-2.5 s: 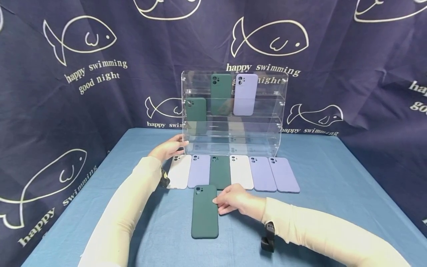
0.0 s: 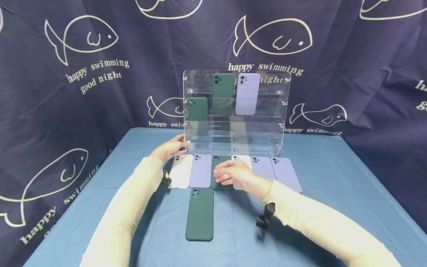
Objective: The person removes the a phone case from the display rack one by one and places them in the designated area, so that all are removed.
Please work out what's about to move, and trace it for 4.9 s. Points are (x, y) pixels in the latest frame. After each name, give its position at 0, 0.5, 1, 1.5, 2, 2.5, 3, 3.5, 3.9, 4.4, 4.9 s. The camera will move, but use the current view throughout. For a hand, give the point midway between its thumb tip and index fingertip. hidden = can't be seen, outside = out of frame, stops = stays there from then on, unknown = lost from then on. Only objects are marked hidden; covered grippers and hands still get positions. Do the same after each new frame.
dark green phone case: (198, 115) (198, 115) (198, 115) (198, 115) (198, 115) (198, 115) (198, 116) (198, 114) (197, 109) (196, 99) (198, 105)
right hand: (219, 172) (220, 152) (221, 133) (221, 113) (217, 109) (212, 110) (211, 113) (210, 112) (210, 107) (210, 97) (213, 101)

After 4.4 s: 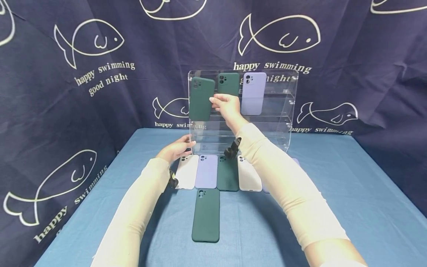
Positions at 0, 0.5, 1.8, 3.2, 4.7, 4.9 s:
dark green phone case: (201, 99) (203, 105) (210, 134) (225, 199) (233, 216) (233, 216)
right hand: (215, 97) (218, 101) (225, 130) (239, 194) (246, 212) (246, 212)

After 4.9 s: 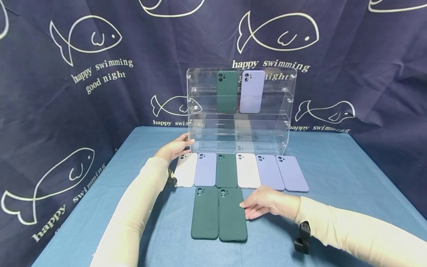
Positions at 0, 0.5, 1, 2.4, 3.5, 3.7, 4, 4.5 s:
right hand: (245, 209) (244, 208) (246, 207) (252, 179) (265, 139) (269, 130) (275, 115) (276, 96)

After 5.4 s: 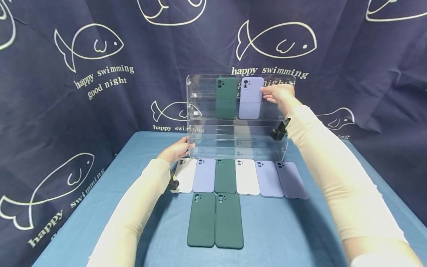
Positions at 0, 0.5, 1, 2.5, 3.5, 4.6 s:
lavender phone case: (251, 98) (251, 97) (252, 94) (267, 77) (257, 106) (255, 144)
right hand: (266, 87) (264, 93) (265, 89) (281, 76) (272, 100) (270, 138)

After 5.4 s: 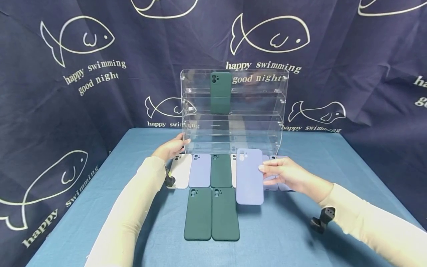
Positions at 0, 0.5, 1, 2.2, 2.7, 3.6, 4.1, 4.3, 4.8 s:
lavender phone case: (250, 177) (251, 194) (253, 211) (252, 214) stops
right hand: (263, 169) (263, 187) (263, 202) (264, 208) (265, 208) (264, 191) (265, 174) (265, 166) (261, 143)

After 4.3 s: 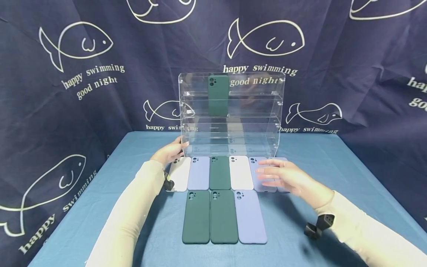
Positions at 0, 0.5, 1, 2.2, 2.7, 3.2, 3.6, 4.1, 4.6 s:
dark green phone case: (218, 96) (218, 96) (218, 96) (218, 96) (218, 96) (218, 97) (218, 97) (219, 93) (223, 85)
right hand: (263, 167) (259, 144) (252, 129) (243, 89) (234, 86) (231, 87) (226, 93) (226, 91) (231, 84)

